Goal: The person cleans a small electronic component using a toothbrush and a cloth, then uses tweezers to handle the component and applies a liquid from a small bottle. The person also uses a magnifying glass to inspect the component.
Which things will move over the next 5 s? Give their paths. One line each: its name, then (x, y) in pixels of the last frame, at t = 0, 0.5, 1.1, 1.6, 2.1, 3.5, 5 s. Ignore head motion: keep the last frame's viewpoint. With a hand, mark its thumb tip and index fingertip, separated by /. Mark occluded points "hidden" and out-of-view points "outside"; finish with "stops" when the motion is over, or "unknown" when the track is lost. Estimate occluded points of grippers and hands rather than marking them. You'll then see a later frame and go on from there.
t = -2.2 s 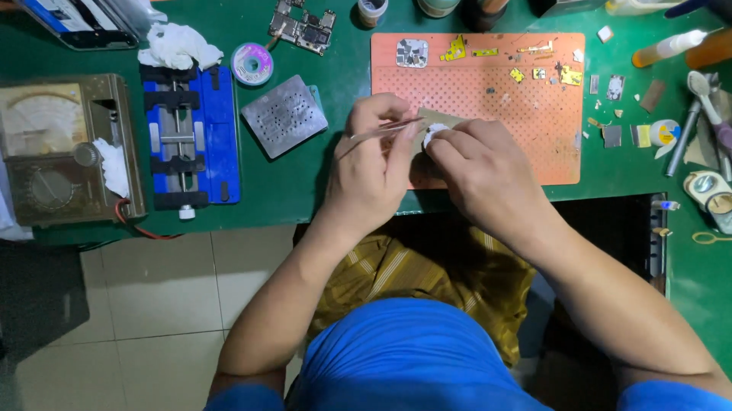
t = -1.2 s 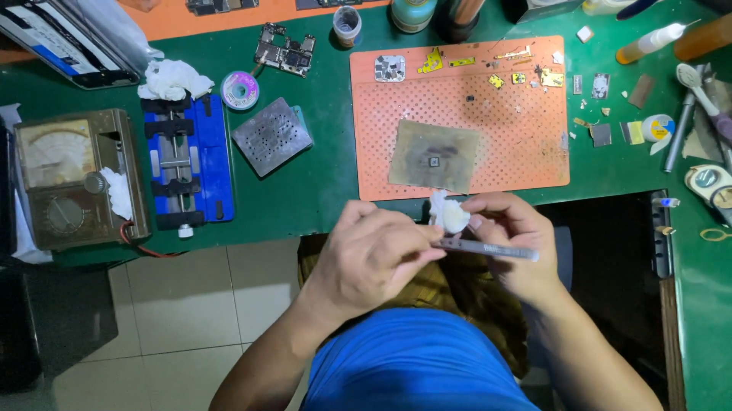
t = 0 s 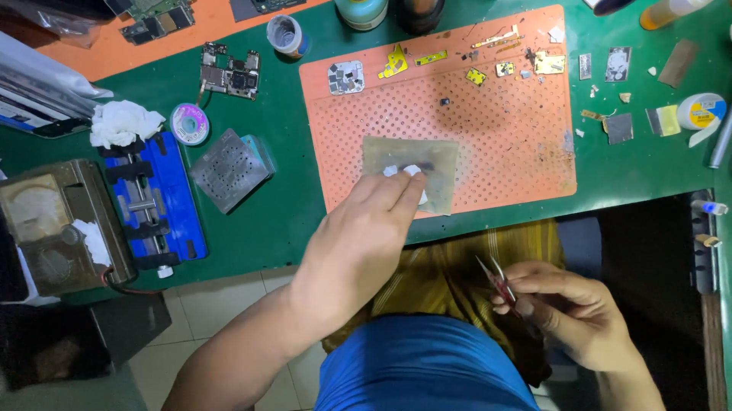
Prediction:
metal tweezers: (507, 293) (538, 283) (582, 253) (461, 164) (427, 267) (481, 161) (459, 219)
small crumpled white tissue: (407, 175) (341, 163) (298, 211) (262, 249) (214, 289) (328, 235) (326, 248)
stained gray-beige cloth: (412, 169) (412, 169) (412, 169) (403, 173) (415, 212) (422, 183) (436, 175)
small square chip: (407, 181) (407, 181) (409, 184) (314, 223) (277, 247) (372, 215) (380, 224)
left hand: (391, 221)/(419, 177) (339, 188)/(359, 167) (391, 177)/(384, 182) (299, 227)/(287, 226) (253, 264)/(238, 268) (346, 226)/(346, 224) (349, 240)/(351, 238)
right hand: (526, 310)/(516, 289) (568, 294)/(545, 256) (562, 264)/(538, 243) (443, 152)/(440, 165) (421, 269)/(422, 278) (452, 166)/(454, 158) (428, 213)/(439, 229)

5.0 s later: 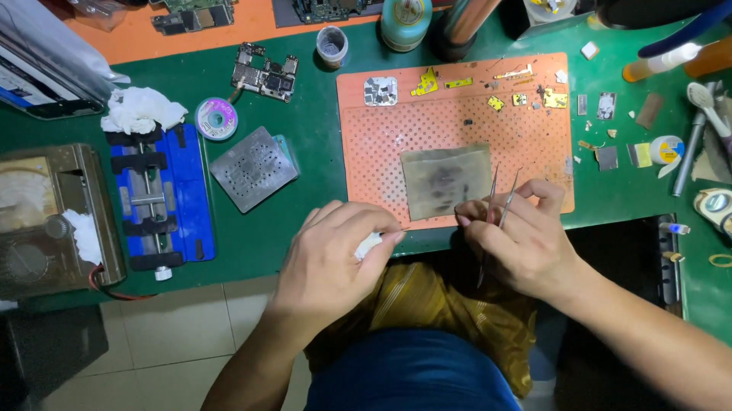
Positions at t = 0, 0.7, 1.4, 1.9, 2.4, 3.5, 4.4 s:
metal tweezers: (494, 223) (583, 235) (611, 229) (596, 221) (562, 192) (559, 187) (555, 187)
small crumpled white tissue: (367, 245) (368, 208) (310, 154) stops
small square chip: (405, 229) (447, 188) stops
small amber bottle with white cap: (660, 62) (660, 62) (660, 62) (646, 92) (428, 142) (417, 159) (424, 162)
left hand: (395, 237)/(394, 236) (402, 192)/(380, 193) (580, 131)/(599, 86) (672, 104)/(666, 95) (446, 156)/(440, 121) (431, 156)/(438, 148) (442, 164)/(446, 148)
right hand: (464, 217)/(473, 232) (572, 236)/(567, 202) (598, 236)/(564, 237) (565, 238)/(554, 225) (524, 205)/(522, 180) (521, 199)/(522, 182) (512, 197)/(511, 181)

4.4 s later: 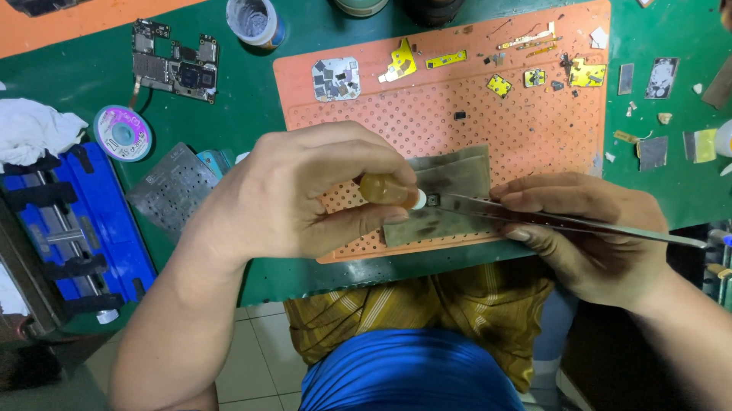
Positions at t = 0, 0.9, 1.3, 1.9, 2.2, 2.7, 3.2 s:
small amber bottle with white cap: (390, 192) (398, 193) (395, 191) (395, 191) (396, 190) (356, 206) (282, 134)
left hand: (407, 210)/(412, 188) (415, 210)/(412, 185) (416, 204)/(412, 184) (414, 203)/(413, 183) (414, 203)/(417, 183) (377, 226)/(378, 210) (276, 172)/(257, 154)
right hand: (511, 230)/(511, 207) (513, 225)/(510, 200) (515, 230)/(510, 204) (516, 229)/(509, 205) (515, 230)/(511, 205) (517, 230)/(514, 206) (524, 243)/(517, 218)

